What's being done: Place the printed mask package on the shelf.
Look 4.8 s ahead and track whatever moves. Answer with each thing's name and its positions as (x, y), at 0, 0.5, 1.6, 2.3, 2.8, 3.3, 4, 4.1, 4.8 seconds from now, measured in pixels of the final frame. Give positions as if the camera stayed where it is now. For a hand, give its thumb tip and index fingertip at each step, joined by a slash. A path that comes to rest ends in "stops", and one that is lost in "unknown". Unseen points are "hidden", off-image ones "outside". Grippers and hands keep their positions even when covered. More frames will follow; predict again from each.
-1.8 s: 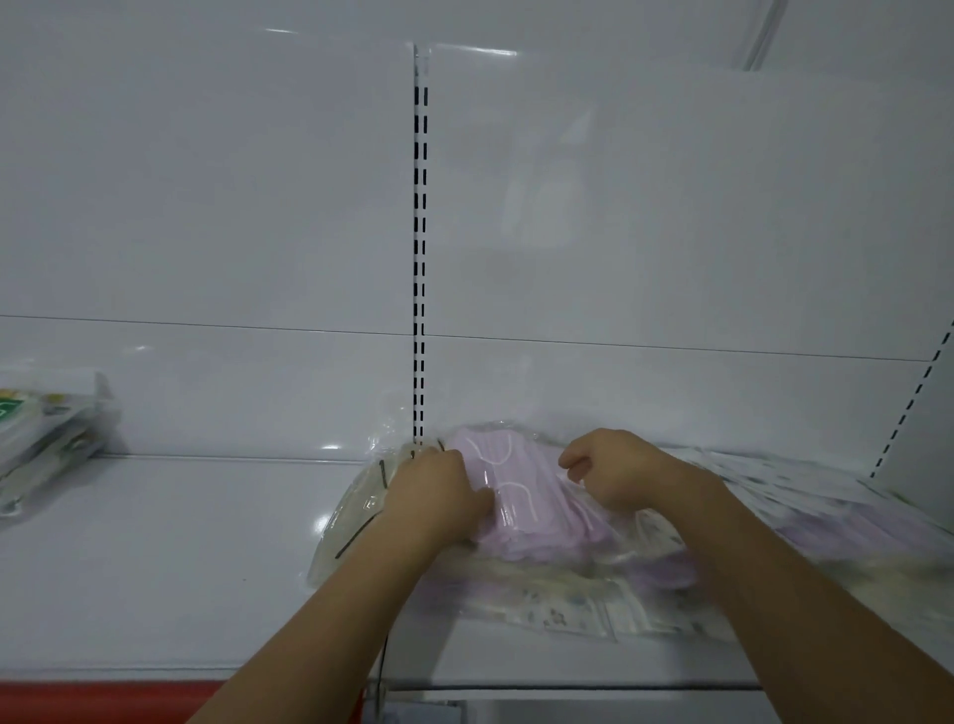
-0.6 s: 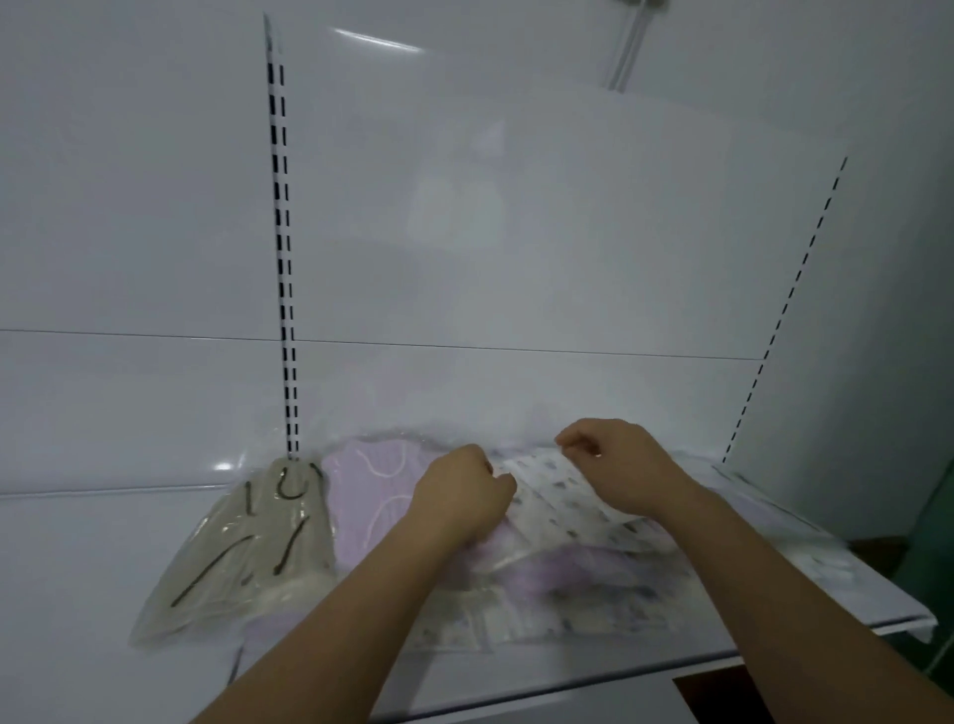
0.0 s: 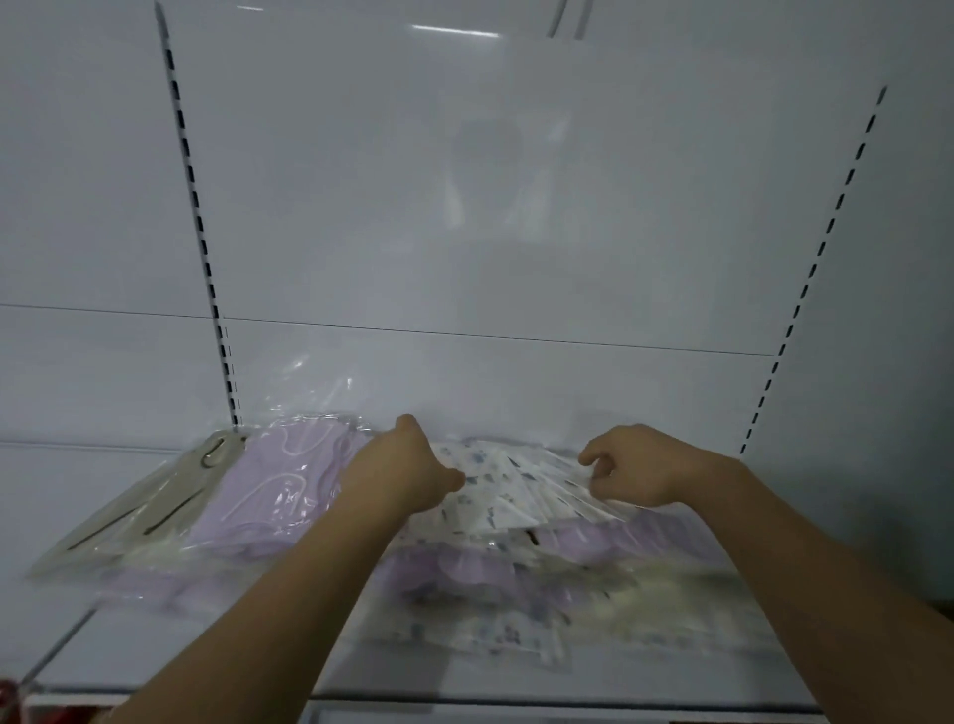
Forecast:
white printed mask packages: (514, 490) (514, 474) (511, 457) (495, 436) (543, 395) (550, 428) (567, 412) (565, 418) (503, 370)
left hand: (455, 469)/(411, 435) (481, 463)/(459, 434) (484, 429)/(477, 425) (465, 397)/(464, 443) (446, 339)/(429, 365) (473, 350)/(484, 387) (499, 351)/(492, 373) (502, 348)/(496, 375) (454, 334)/(502, 366)
right hand: (596, 482)/(579, 457) (550, 491)/(561, 462) (538, 535)/(520, 449) (538, 460)/(521, 433) (583, 419)/(583, 426) (567, 481)/(593, 428) (566, 476)/(609, 403) (563, 482)/(597, 410) (558, 415)/(539, 394)

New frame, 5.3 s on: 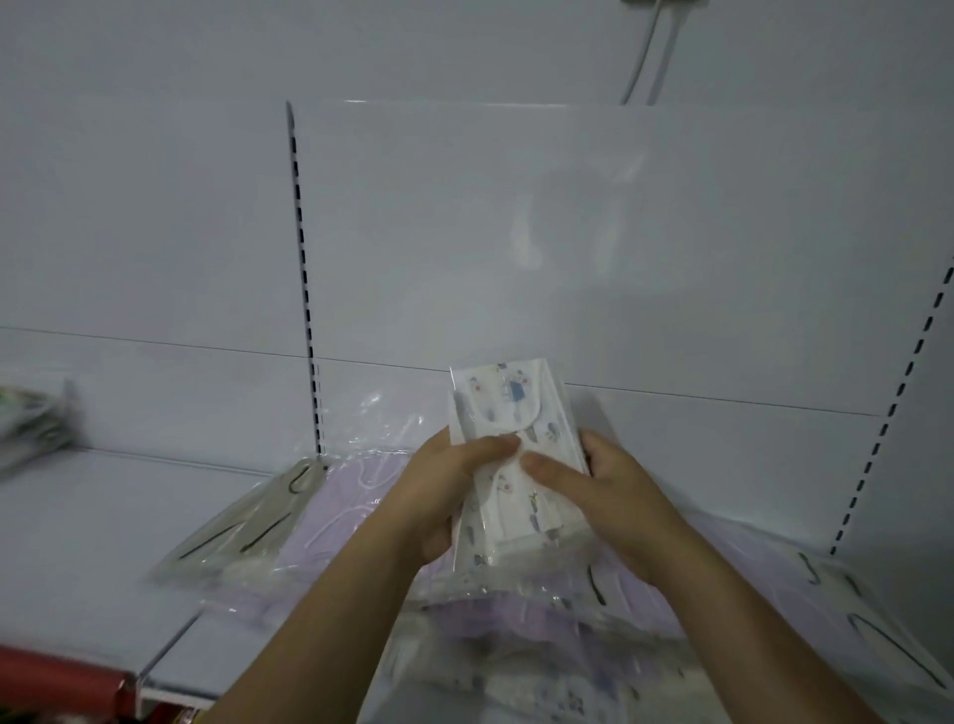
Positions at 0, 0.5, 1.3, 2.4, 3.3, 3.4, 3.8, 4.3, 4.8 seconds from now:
white printed mask packages: (514, 455) (445, 460) outside outside outside outside outside outside outside
green and white N95 mask pack: hidden outside outside outside outside outside outside outside (1, 392)
left hand: (511, 447)/(517, 433) (342, 418)/(358, 430) outside (0, 436)/(7, 456) outside outside outside outside outside
right hand: (525, 454)/(533, 437) (517, 459)/(540, 449) (26, 511)/(33, 464) (56, 494)/(71, 461) outside outside outside outside outside

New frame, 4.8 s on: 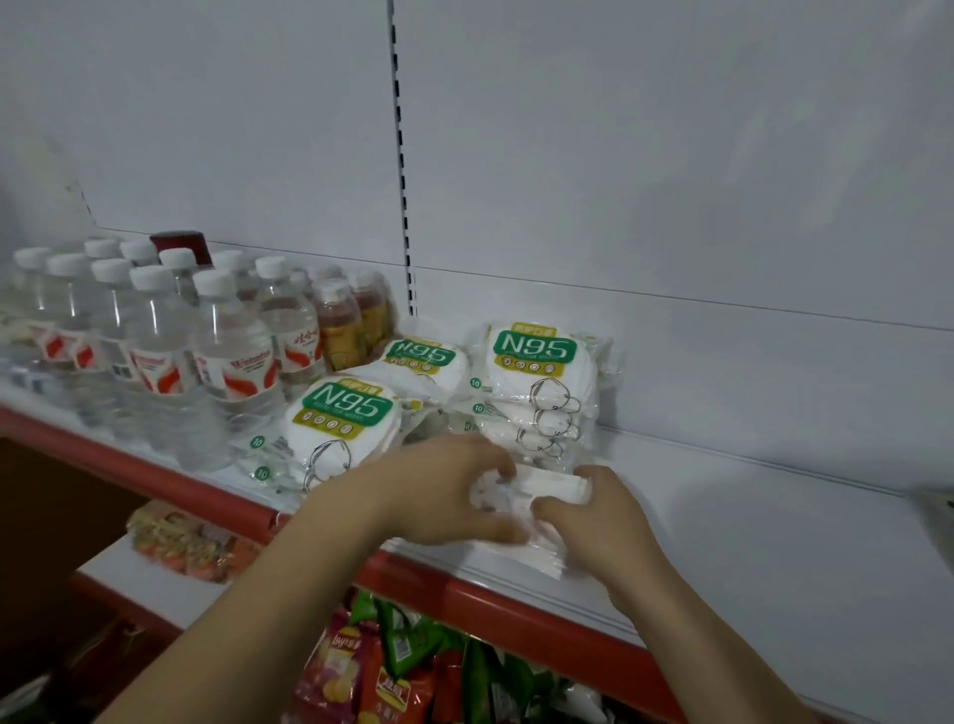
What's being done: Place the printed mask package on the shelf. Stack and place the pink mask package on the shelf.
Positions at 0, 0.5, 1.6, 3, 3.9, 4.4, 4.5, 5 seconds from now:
white printed mask packages: (522, 511) (519, 519) (473, 508) stops
pink mask packages: outside outside outside outside outside outside (888, 456) (811, 444)
left hand: (526, 527)/(515, 478) (497, 550)/(496, 493) outside outside outside outside outside (941, 545)/(901, 470)
right hand: (535, 505)/(552, 485) (535, 503)/(574, 497) outside outside outside outside outside (918, 556)/outside

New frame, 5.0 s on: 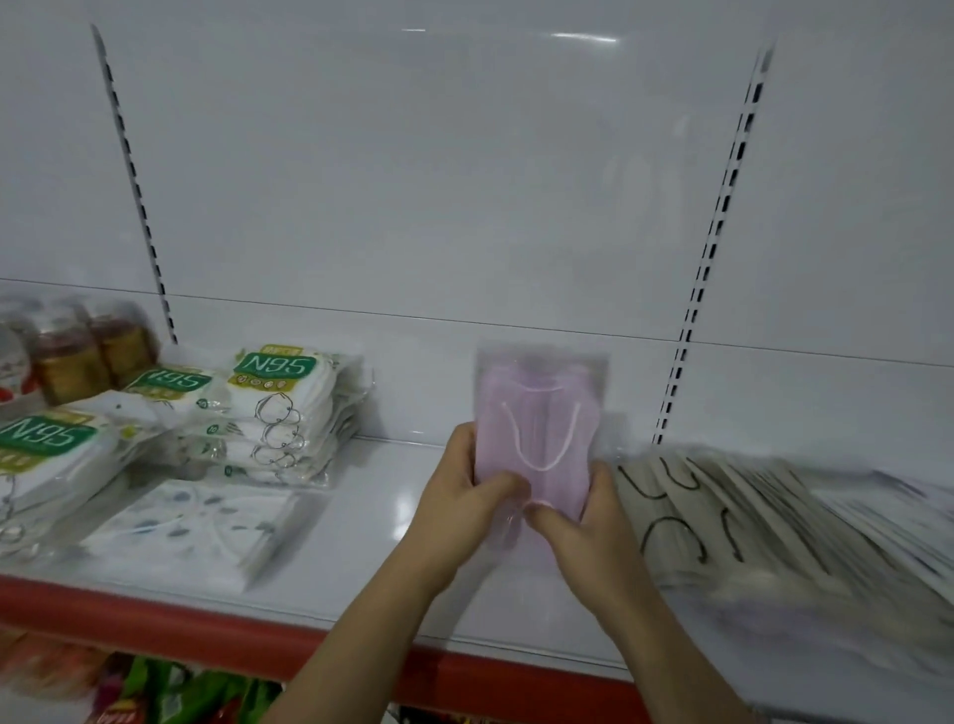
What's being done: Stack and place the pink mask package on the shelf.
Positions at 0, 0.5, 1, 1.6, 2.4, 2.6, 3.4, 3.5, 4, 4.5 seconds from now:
pink mask packages: (537, 433) (495, 431) (498, 500) (457, 469) (444, 458) stops
left hand: (517, 491)/(510, 439) (463, 448)/(454, 402) (424, 483)/(435, 465) (435, 492)/(423, 439) (487, 447)/(471, 401) (570, 434)/(562, 423) outside outside outside outside
right hand: (526, 504)/(552, 463) (535, 475)/(558, 477) (558, 512)/(566, 464) (494, 464)/(528, 441) (515, 465)/(529, 439) (600, 461)/(608, 436) outside outside outside outside

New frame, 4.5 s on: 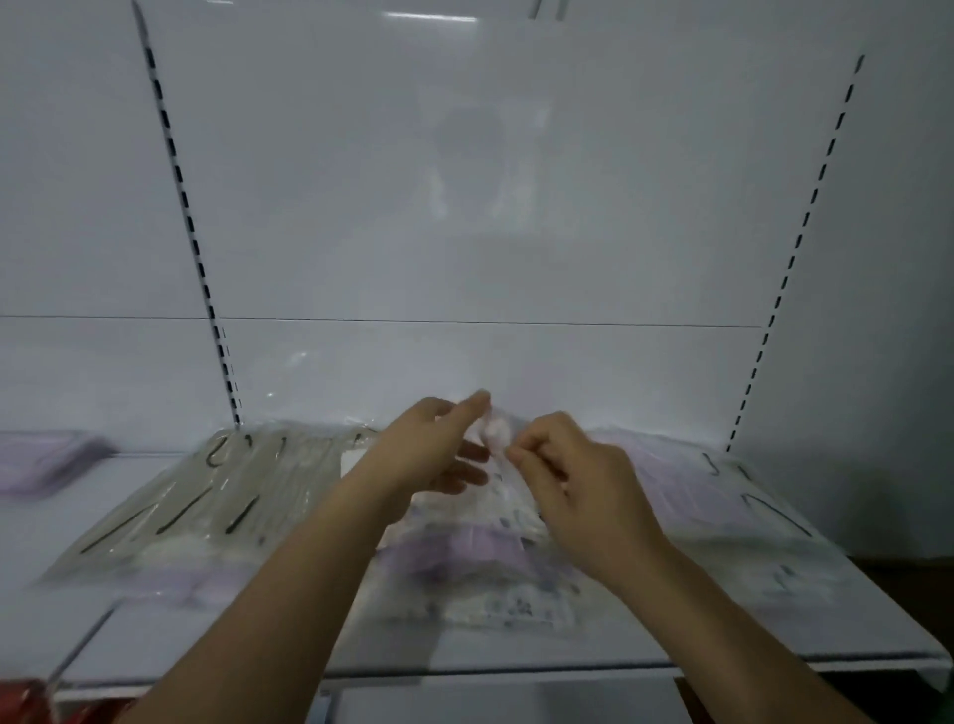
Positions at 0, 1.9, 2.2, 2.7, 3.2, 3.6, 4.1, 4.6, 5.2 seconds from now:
pink mask packages: (656, 481) (596, 488) (597, 487) (599, 489) (601, 487) (606, 483) (610, 482) (618, 480) (583, 453)
left hand: (484, 387)/(478, 422) (537, 470)/(540, 484) (553, 464)/(553, 470) (567, 449)/(567, 463) (565, 445)/(559, 456) (570, 430)/(561, 434) (575, 426)/(566, 444) (616, 419)/(599, 441) (619, 440)/(594, 430)
right hand: (512, 450)/(517, 457) (669, 473)/(680, 472) (667, 472)/(678, 473) (665, 473)/(676, 471) (666, 471)/(672, 467) (668, 473)/(671, 474) (684, 479)/(671, 477) (684, 478)/(669, 481) (700, 432)/(685, 426)

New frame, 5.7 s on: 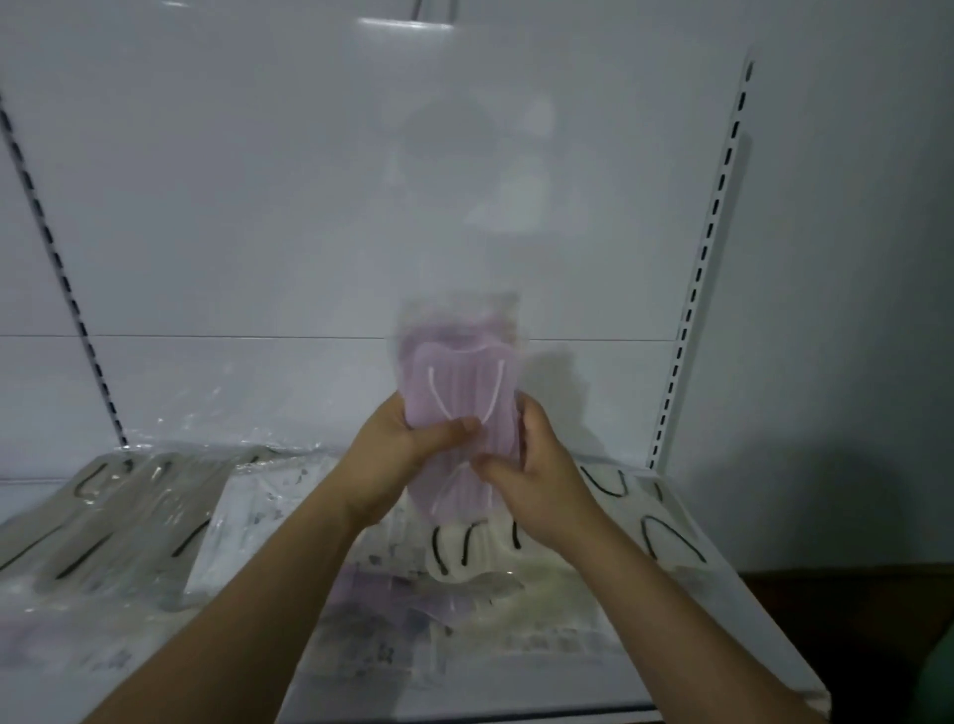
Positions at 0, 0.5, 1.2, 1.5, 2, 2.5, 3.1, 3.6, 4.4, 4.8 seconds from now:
pink mask packages: (459, 411) (449, 427) (140, 413) outside outside outside outside outside outside outside
left hand: (474, 424)/(471, 396) (471, 421)/(461, 406) outside/(36, 331) outside outside outside outside outside (26, 462)/(56, 467) (206, 520)/(220, 514)
right hand: (474, 449)/(492, 392) (454, 484)/(460, 450) (101, 505)/(113, 471) outside outside outside outside outside (86, 484)/(135, 441) (218, 581)/(307, 490)

